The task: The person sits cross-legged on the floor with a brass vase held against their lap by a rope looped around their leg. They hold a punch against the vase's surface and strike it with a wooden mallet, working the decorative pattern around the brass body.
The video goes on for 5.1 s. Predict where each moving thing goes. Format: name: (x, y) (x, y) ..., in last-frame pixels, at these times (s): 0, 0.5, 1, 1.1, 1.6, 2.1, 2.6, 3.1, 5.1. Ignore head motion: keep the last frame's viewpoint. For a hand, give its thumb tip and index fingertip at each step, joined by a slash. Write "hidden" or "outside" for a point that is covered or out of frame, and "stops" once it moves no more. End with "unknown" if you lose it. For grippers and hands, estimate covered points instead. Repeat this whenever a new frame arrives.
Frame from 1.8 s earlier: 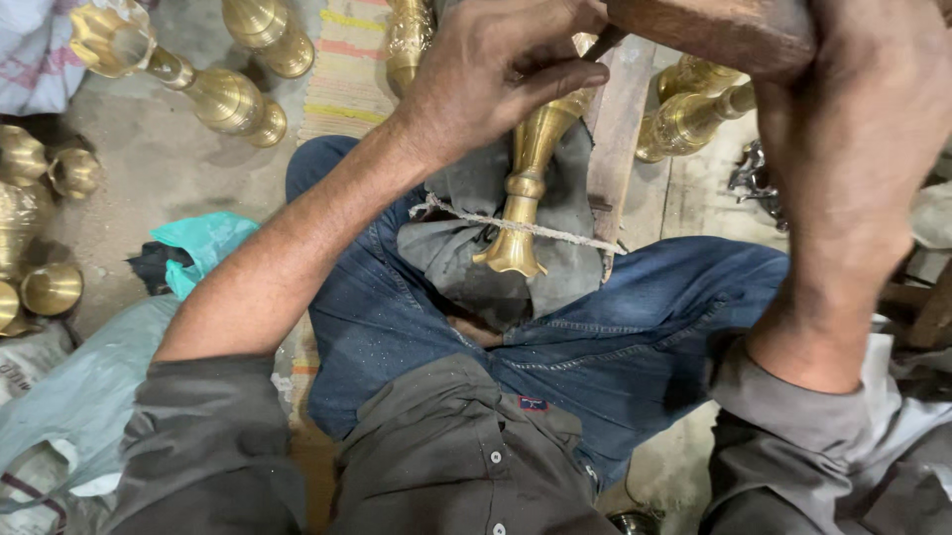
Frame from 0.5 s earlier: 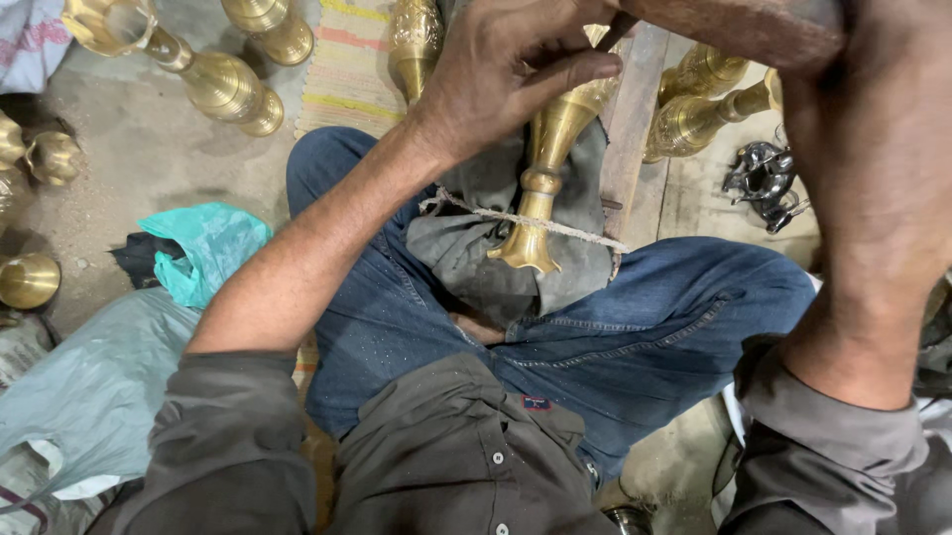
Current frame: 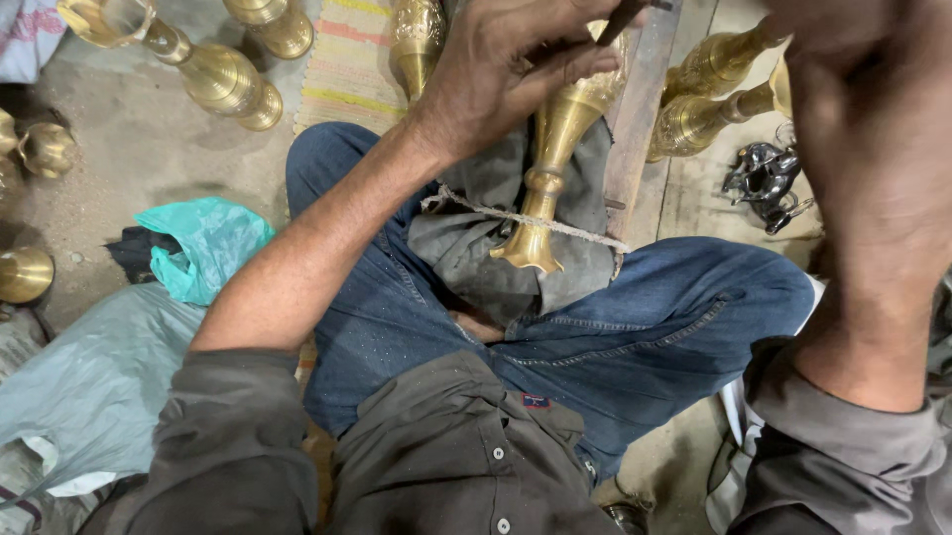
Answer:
dark metal punch: (619, 21) (608, 21) (592, 22) (590, 21) (573, 23) (561, 19) (545, 19) (543, 21) (524, 78)
wooden mallet: (833, 18) (836, 12) (743, 1) hidden hidden hidden hidden hidden hidden
left hand: (603, 68)/(615, 14) (602, 66)/(616, 7) (593, 66)/(601, 7) (592, 64)/(593, 6) (580, 59)/(583, 12) (568, 60)/(570, 15) (560, 55)/outside (556, 49)/(557, 10) (545, 103)/(533, 66)
right hand: (820, 82)/(837, 83) (824, 54)/(829, 82) (826, 26)/(819, 47) (821, 16)/(818, 32) outside/(786, 7) outside/(798, 4) outside outside unknown

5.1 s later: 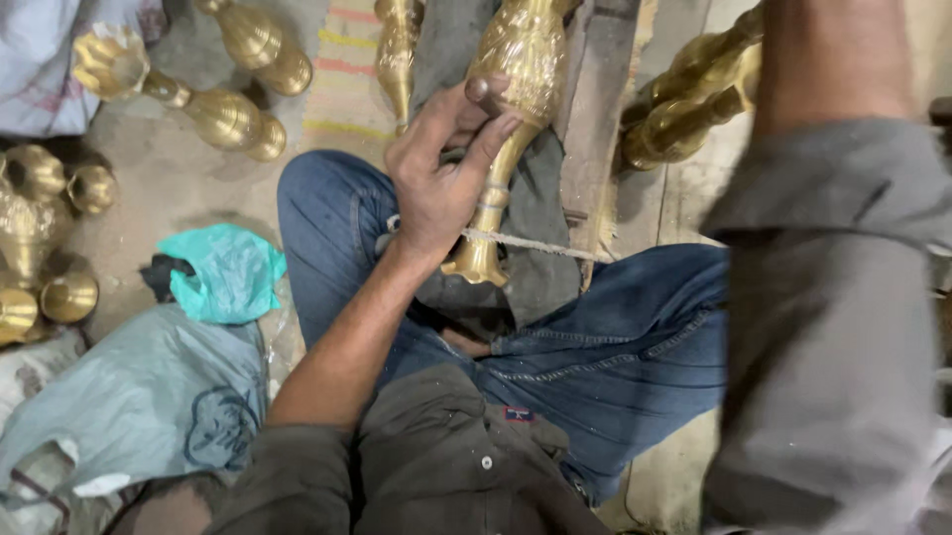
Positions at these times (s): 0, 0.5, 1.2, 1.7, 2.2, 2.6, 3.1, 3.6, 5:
dark metal punch: (483, 98) (496, 108) hidden hidden (493, 110) (492, 107) (496, 106) (501, 104) (517, 107)
wooden mallet: hidden (574, 30) (588, 69) (581, 67) (594, 58) (591, 53) (574, 66) (597, 51) (611, 52)
left hand: (509, 120)/(489, 86) (519, 131)/(499, 109) (517, 145)/(500, 108) (513, 136)/(498, 111) (516, 136)/(501, 110) (518, 136)/(498, 104) (518, 141)/(505, 112) (520, 138)/(503, 97) (533, 131)/(513, 96)

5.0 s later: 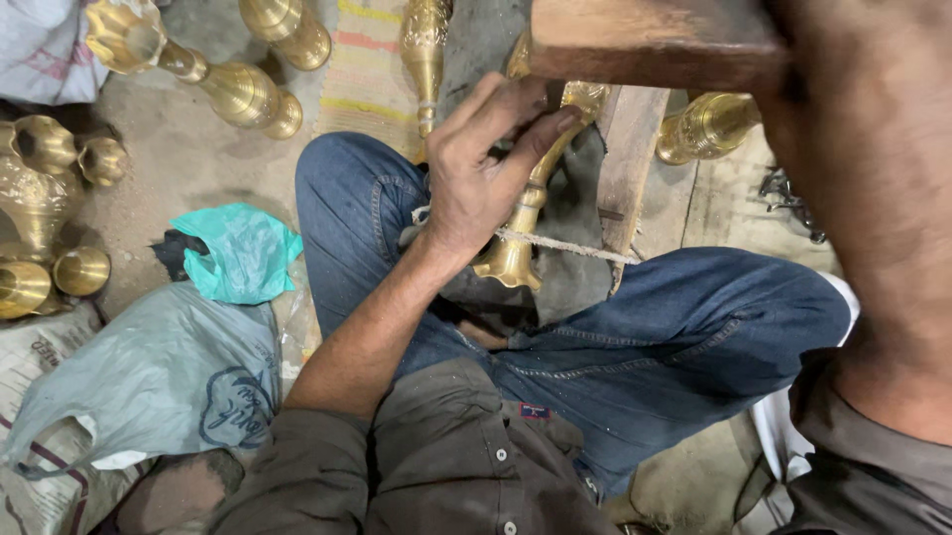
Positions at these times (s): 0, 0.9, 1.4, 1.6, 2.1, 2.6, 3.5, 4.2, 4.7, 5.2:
engraved brass vase: (577, 104) (577, 104) (577, 104) (577, 104) (577, 104) (577, 104) (577, 104) (577, 104) (577, 104) (556, 99)
dark metal punch: (553, 95) (562, 83) (566, 72) (566, 75) (570, 75) (566, 83) (567, 84) (568, 72) (567, 75) (443, 45)
wooden mallet: (662, 42) (680, 33) (784, 28) (771, 34) (702, 27) (680, 38) (680, 39) (696, 34) (781, 37) (664, 57)
left hand: (568, 122)/(550, 84) (576, 120)/(559, 76) (575, 123)/(560, 69) (570, 124)/(565, 70) (571, 122)/(563, 73) (571, 121)/(566, 69) (570, 120)/(568, 74) (573, 123)/(580, 63) (565, 130)/(573, 75) (476, 80)/(469, 32)
right hand: (755, 58)/(778, 24) (785, 68)/(796, 37) (742, 57)/(753, 24) (739, 57)/(759, 44) (746, 79)/(777, 89) (740, 72)/(763, 22) (741, 73)/(762, 55) (738, 85)/(767, 57) (724, 80)/(750, 56) (597, 61)/outside

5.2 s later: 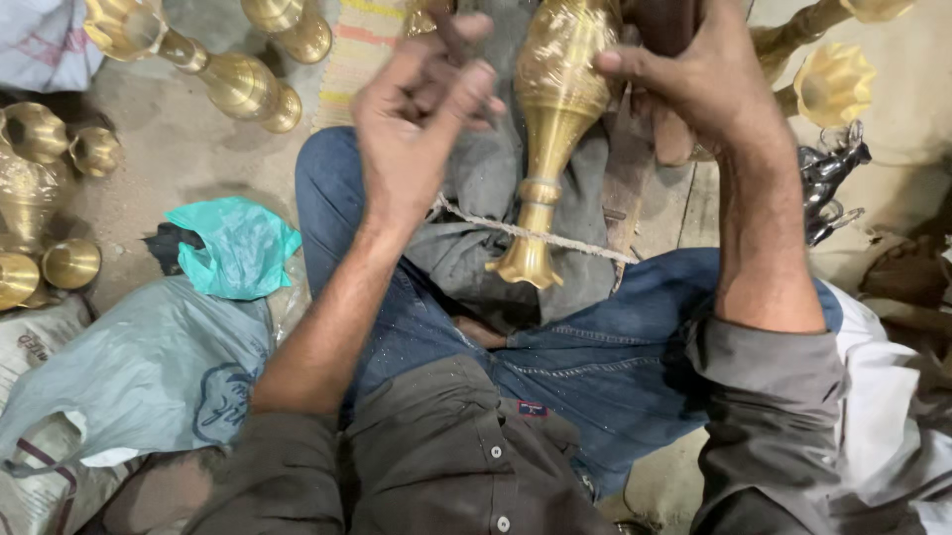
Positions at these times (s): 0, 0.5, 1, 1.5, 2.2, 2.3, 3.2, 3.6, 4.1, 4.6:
engraved brass vase: (562, 98) (556, 121) stops
dark metal punch: (449, 42) (604, 87) (604, 86) (608, 95) (613, 89) (613, 90) (619, 91) stops
wooden mallet: (666, 59) (708, 57) (789, 79) (711, 81) (794, 85) (724, 78) (709, 75) (799, 86) (704, 80) (725, 71)
left hand: (482, 78)/(475, 30) (590, 132)/(602, 78) (586, 133)/(601, 80) (589, 137)/(595, 86) (587, 130)/(599, 85) (585, 134)/(598, 81) (598, 133)/(610, 84) (594, 130)/(615, 76) (592, 140)/(608, 91) (595, 138)/(621, 80)
right hand: (600, 62)/outside (653, 93)/(721, 18) (749, 111)/(819, 45) (768, 134)/(775, 110) (739, 123)/(776, 113) (755, 126)/(776, 103) (746, 104)/(764, 113) (745, 128)/(769, 114) (716, 103)/(760, 96) (761, 121)/(806, 72)

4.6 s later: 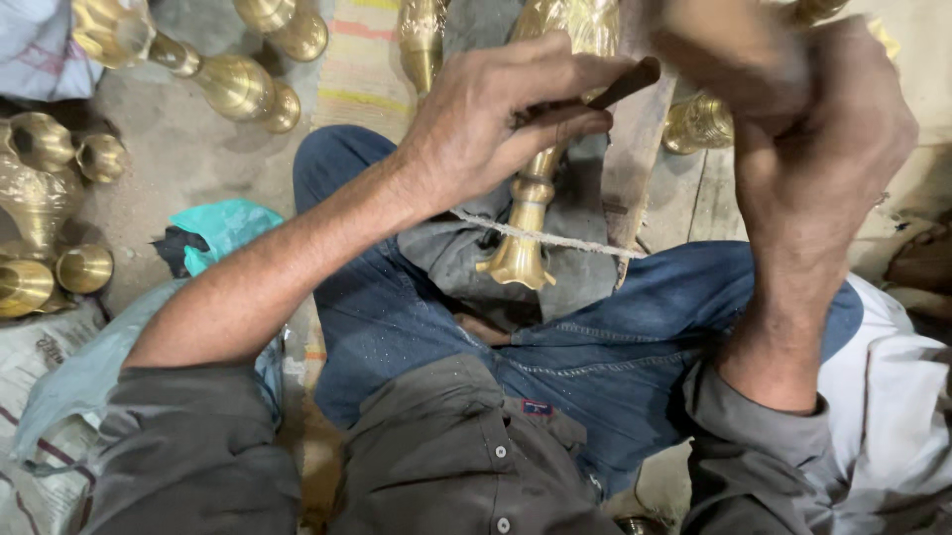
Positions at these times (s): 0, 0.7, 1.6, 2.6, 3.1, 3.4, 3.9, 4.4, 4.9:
dark metal punch: (622, 86) (623, 89) (607, 68) (618, 70) (623, 62) (627, 62) (629, 63) (623, 68) (632, 65)
wooden mallet: (735, 53) (765, 59) (718, 63) (746, 65) (914, 76) (911, 76) (763, 70) (749, 67) (773, 67)
left hand: (595, 130)/(621, 68) (599, 128)/(628, 62) (603, 103)/(610, 40) (607, 113)/(614, 57) (606, 111)/(620, 48) (605, 116)/(620, 56) (609, 111)/(619, 58) (612, 113)/(627, 57) (608, 114)/(620, 60)
right hand: (774, 106)/(823, 52) (728, 83)/(794, 45) (762, 136)/(785, 88) (803, 147)/(826, 121) (821, 124)/(845, 109) (828, 130)/(866, 108) (808, 156)/(842, 123) (810, 157)/(831, 130) (794, 148)/(823, 121)

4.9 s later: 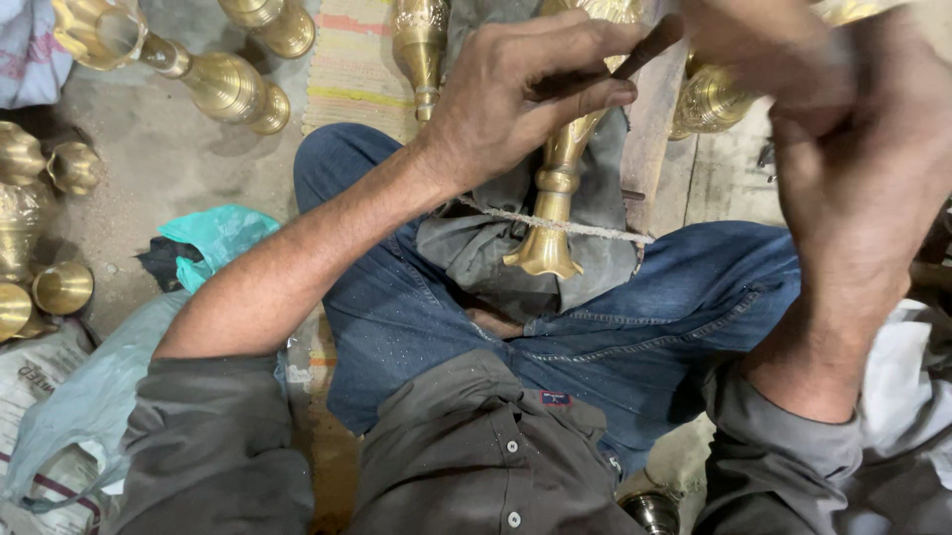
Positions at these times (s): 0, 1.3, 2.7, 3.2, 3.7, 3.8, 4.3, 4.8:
engraved brass vase: (568, 134) (575, 101) (561, 151) stops
dark metal punch: (643, 52) (574, 16) (627, 69) (645, 58) stops
wooden mallet: (773, 51) (719, 29) (712, 54) (775, 67) (786, 62) (770, 58) (812, 63) (800, 70)
left hand: (620, 101)/(630, 48) (588, 53)/outside (613, 109)/(624, 60) (617, 101)/(628, 49) (620, 100)/(635, 48) (622, 104)/(643, 40) (610, 109)/(644, 47) (615, 106)/(642, 39)
right hand: (794, 128)/(824, 101) (658, 85)/outside (759, 79)/(792, 55) (718, 81)/(763, 84) (721, 77)/(763, 50) (721, 84)/(775, 28) (749, 77)/(790, 86) (739, 97)/(755, 76)

